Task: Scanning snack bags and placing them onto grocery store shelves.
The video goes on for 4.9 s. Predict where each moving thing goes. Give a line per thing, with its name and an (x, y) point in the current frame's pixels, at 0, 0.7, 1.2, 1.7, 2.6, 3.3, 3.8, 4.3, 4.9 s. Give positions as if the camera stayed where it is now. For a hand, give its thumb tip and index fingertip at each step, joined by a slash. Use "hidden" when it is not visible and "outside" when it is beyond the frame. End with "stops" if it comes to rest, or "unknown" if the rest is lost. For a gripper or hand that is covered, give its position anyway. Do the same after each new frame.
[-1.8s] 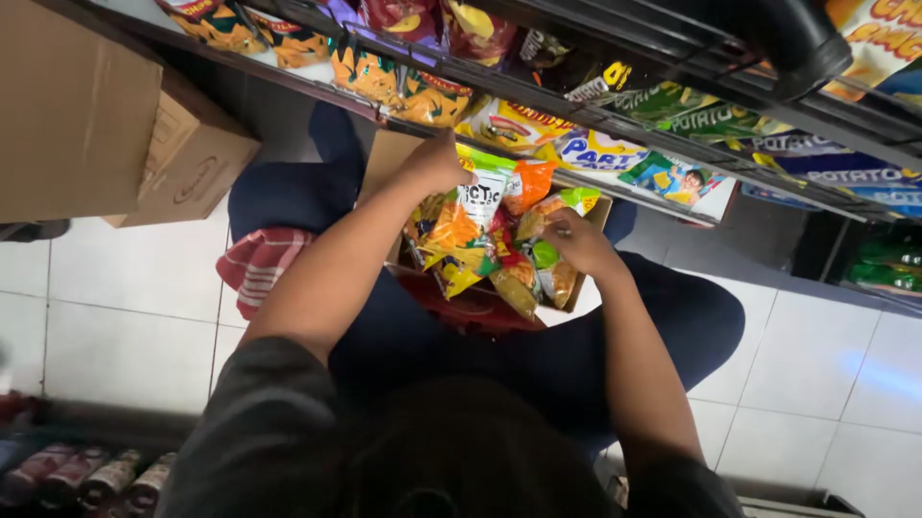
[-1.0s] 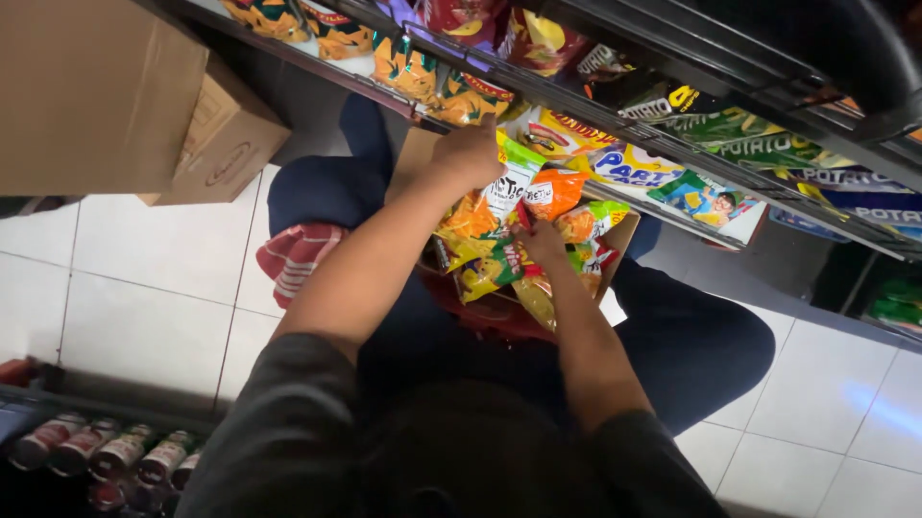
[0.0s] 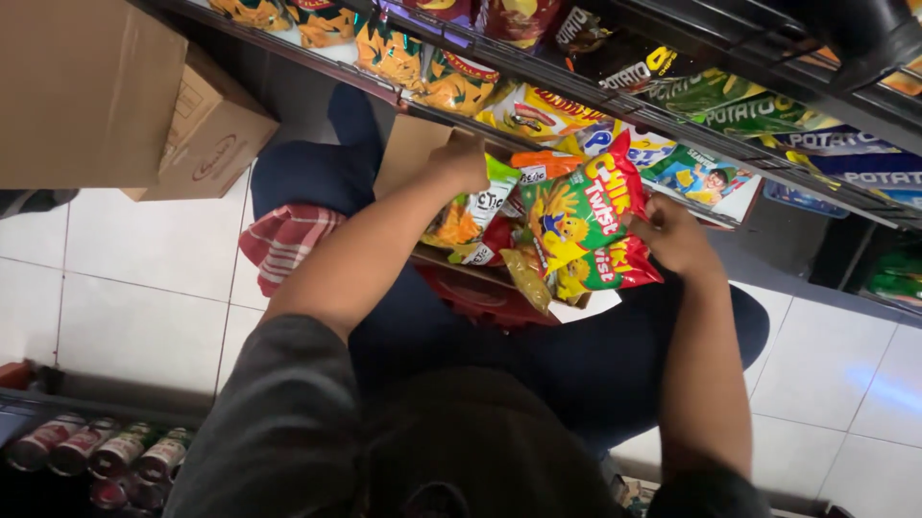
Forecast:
green and white TicTic snack bag: (475, 206) (436, 212) stops
red and green Chiki Twist bag: (579, 204) (511, 194) (565, 194) (575, 207) (620, 229) (528, 189) (580, 235) (577, 263) (570, 271)
red and green Chiki Twist bag: (605, 266) (546, 239) hidden hidden hidden (571, 260) hidden hidden hidden
red plaid cloth: (287, 243) (287, 243) (287, 243) (287, 243) (287, 243) (424, 277) (746, 260) (715, 253) (702, 255)
left hand: (481, 181)/(472, 141) (509, 185)/(508, 149) (549, 190)/(553, 123) (565, 205)/(569, 126) (585, 227)/(597, 179) (476, 188)/(490, 159) (536, 201)/(542, 182) (546, 224)/(549, 216) (537, 231)/(540, 234)
right hand: (622, 221)/(650, 229) (561, 236)/(568, 209) (640, 187)/(603, 184) (638, 194)/(625, 194) (700, 202)/(691, 192) (589, 217)/(565, 199) (714, 271)/(720, 242) (698, 260)/(695, 243) (681, 262)/(674, 246)

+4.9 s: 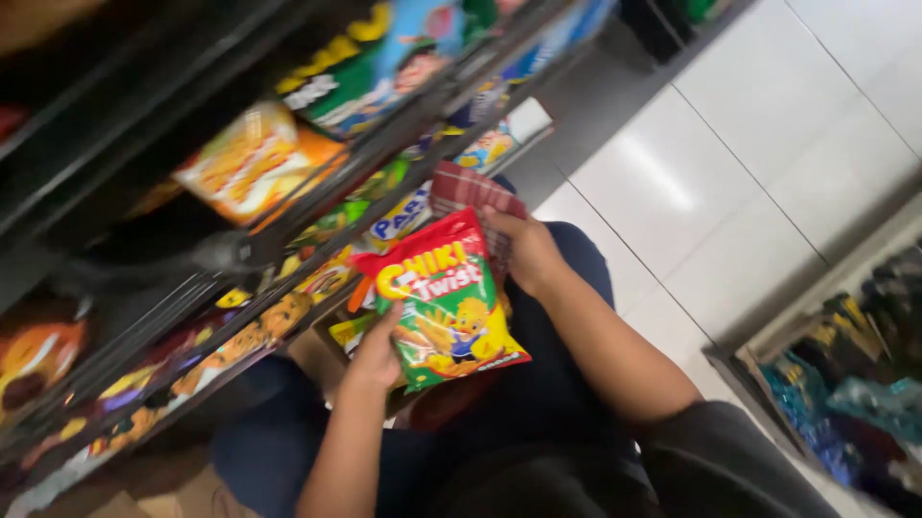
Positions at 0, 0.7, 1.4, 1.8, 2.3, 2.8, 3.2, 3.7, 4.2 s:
red and green Chiki Twist bag: (442, 302) (446, 290) (402, 317) (379, 344) (356, 331) (360, 338) (352, 356) (325, 388) (368, 389)
red plaid cloth: (477, 204) (414, 230) (301, 365) (283, 367) (302, 404) (355, 375) (306, 398) (282, 429) (222, 463)
left hand: (398, 303)/(415, 291) (414, 288)/(436, 280) (362, 308)/(391, 287) (338, 334)/(369, 305) (279, 344)/(331, 298) (272, 358)/(321, 318) (295, 379)/(310, 346) (270, 392)/(311, 349) (296, 372)/(305, 328)
right hand: (487, 212)/(474, 207) (475, 200)/(462, 192) (417, 271)/(401, 229) (350, 323)/(324, 280) (379, 405)/(342, 378) (454, 251)/(435, 283) (352, 311)/(336, 310) (342, 362)/(329, 328) (295, 465)/(258, 430)

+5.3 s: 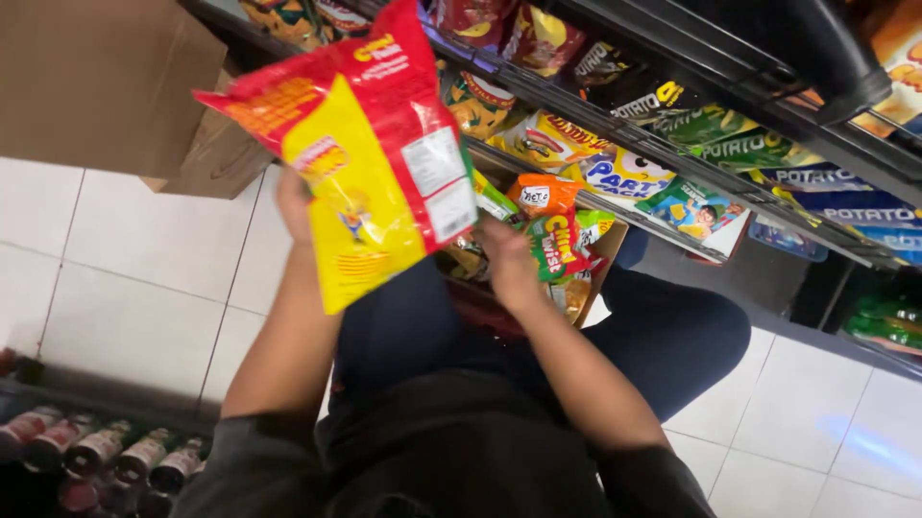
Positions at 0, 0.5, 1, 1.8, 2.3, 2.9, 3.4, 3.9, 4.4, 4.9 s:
red and green Chiki Twist bag: (363, 155) (482, 168) (479, 167) (455, 143) (455, 138) (449, 130) (457, 126) (461, 81) outside hidden
black handheld barcode scanner: (807, 43) (807, 43) (807, 43) (775, 4) (735, 235) (573, 253) (807, 99) outside outside outside
left hand: (301, 145)/(339, 111) (406, 136)/(458, 129) (414, 135)/(461, 132) (422, 145)/(430, 119) (423, 139)/(438, 116) (431, 143)/(432, 109) (438, 143)/(438, 107) (425, 103)/(432, 57) (484, 11)/outside unknown
right hand: (490, 247)/(453, 227) (543, 231)/(545, 211) (557, 229)/(558, 207) (791, 82)/(860, 52) (654, 219)/(672, 220) (560, 283)/(571, 254) (745, 151)/(827, 121) outside (636, 208)/outside unknown

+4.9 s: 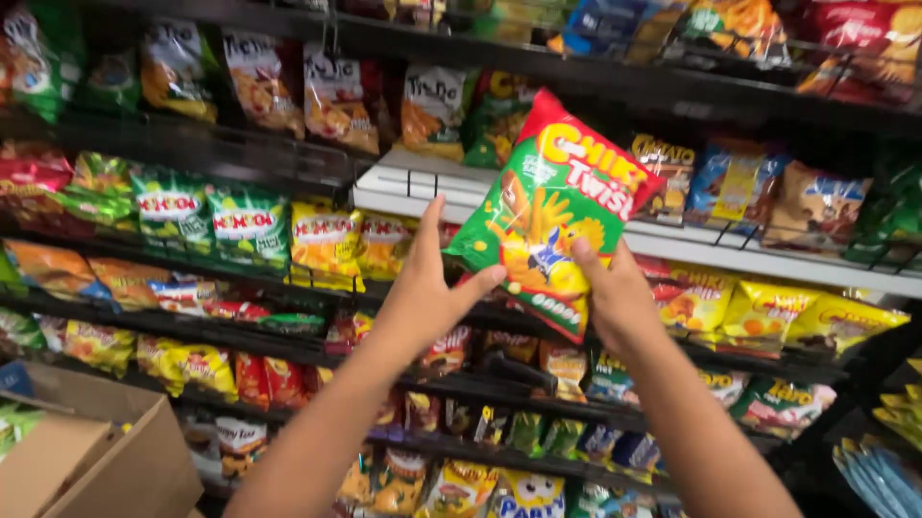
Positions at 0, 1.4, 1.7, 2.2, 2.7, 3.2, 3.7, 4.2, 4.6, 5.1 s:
red and green Chiki Twist bag: (555, 216) (530, 127) (528, 123) (522, 125) hidden hidden hidden hidden hidden hidden
red and green Chiki Twist bag: outside outside outside outside outside outside outside outside outside (494, 502)
left hand: (498, 271)/(437, 198) (485, 144)/(480, 124) (487, 129)/(483, 120) (501, 179)/(490, 142) (550, 159)/(542, 150) outside outside outside outside outside
right hand: (577, 238)/(580, 218) (552, 140)/(561, 144) (558, 150)/(569, 147) (525, 182)/(542, 175) (567, 168)/(566, 167) outside outside outside outside (558, 503)/(555, 505)

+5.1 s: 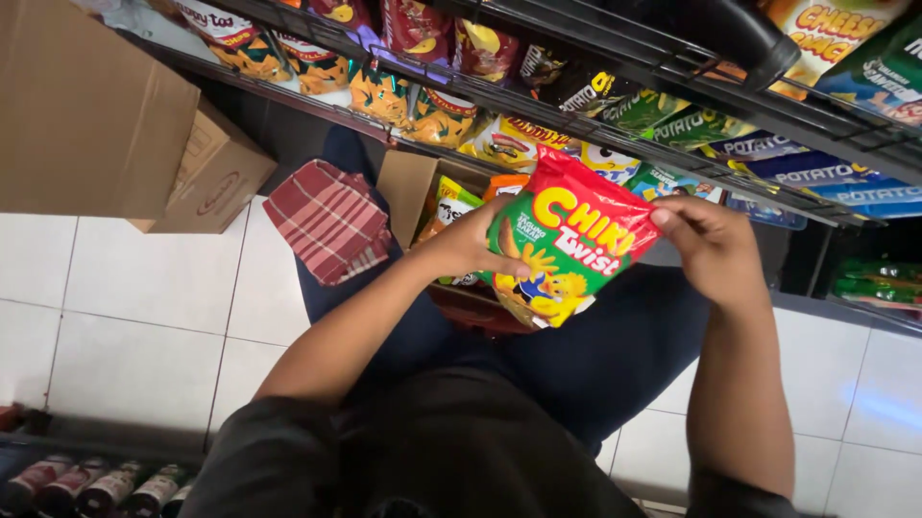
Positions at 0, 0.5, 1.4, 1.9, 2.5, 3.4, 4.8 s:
red and green Chiki Twist bag: (568, 239) (476, 228) (415, 177) (506, 260) (471, 198) (488, 250) (439, 219)
red plaid cloth: (327, 220) (327, 220) (564, 202) (487, 205) (545, 254) (509, 287) (482, 249)
left hand: (526, 276)/(531, 206) (438, 246)/(430, 194) (352, 185)/(393, 173) (490, 230)/(512, 217) (399, 180)/(457, 174) (459, 212)/(514, 222) (355, 155)/(430, 148)
right hand: (651, 219)/(645, 216) (582, 157)/(563, 153) (587, 224)/(597, 188) (502, 237)/(503, 174) (548, 287)/(535, 247) (530, 310)/(529, 257) (490, 283)/(504, 226)

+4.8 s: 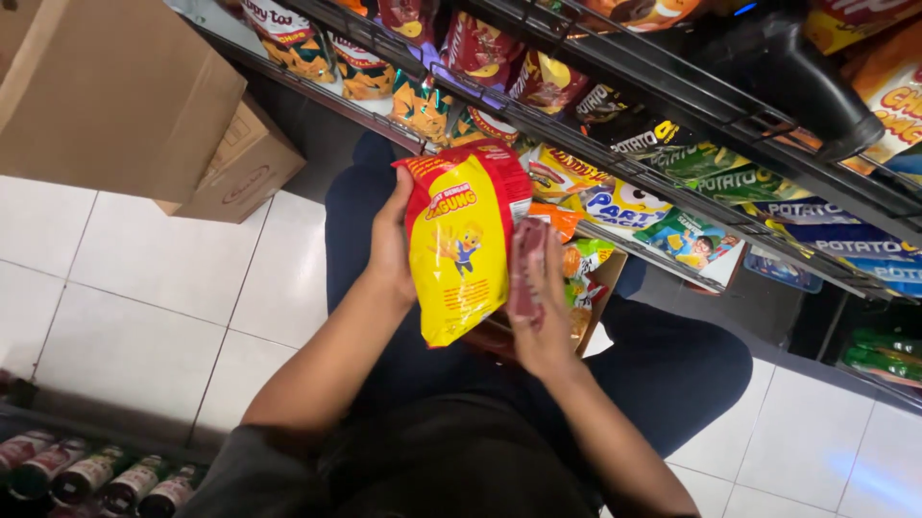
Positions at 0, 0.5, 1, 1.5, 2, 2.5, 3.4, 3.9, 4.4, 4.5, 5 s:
red and green Chiki Twist bag: (464, 237) (352, 177) (372, 198) (452, 224) (472, 189) (447, 150) (384, 122) (389, 123) (398, 116) (398, 117) (399, 125)
red plaid cloth: (529, 269) (416, 308) (386, 296) stops
black handheld barcode scanner: (797, 75) (797, 75) (797, 75) (797, 75) (797, 75) (760, 73) (559, 256) (563, 254) (819, 77) (790, 58) (723, 49)
left hand: (397, 167)/(465, 170) (241, 131)/(315, 91) (252, 151)/(320, 108) (391, 148)/(411, 145) (452, 249)/(455, 179) (442, 226)/(437, 168) (410, 199)/(408, 155) (414, 202)/(410, 155) (418, 208)/(414, 157) (418, 207)/(417, 156) (423, 216)/(420, 169)
right hand: (506, 305)/(528, 252) (437, 350)/(409, 320) (495, 264)/(452, 232) (515, 273)/(512, 246) (533, 252)/(536, 217) (782, 139)/(847, 86) (541, 287)/(553, 262) (542, 287)/(550, 264) (773, 150)/(844, 127) (767, 127)/(840, 84) (694, 116)/(744, 56)

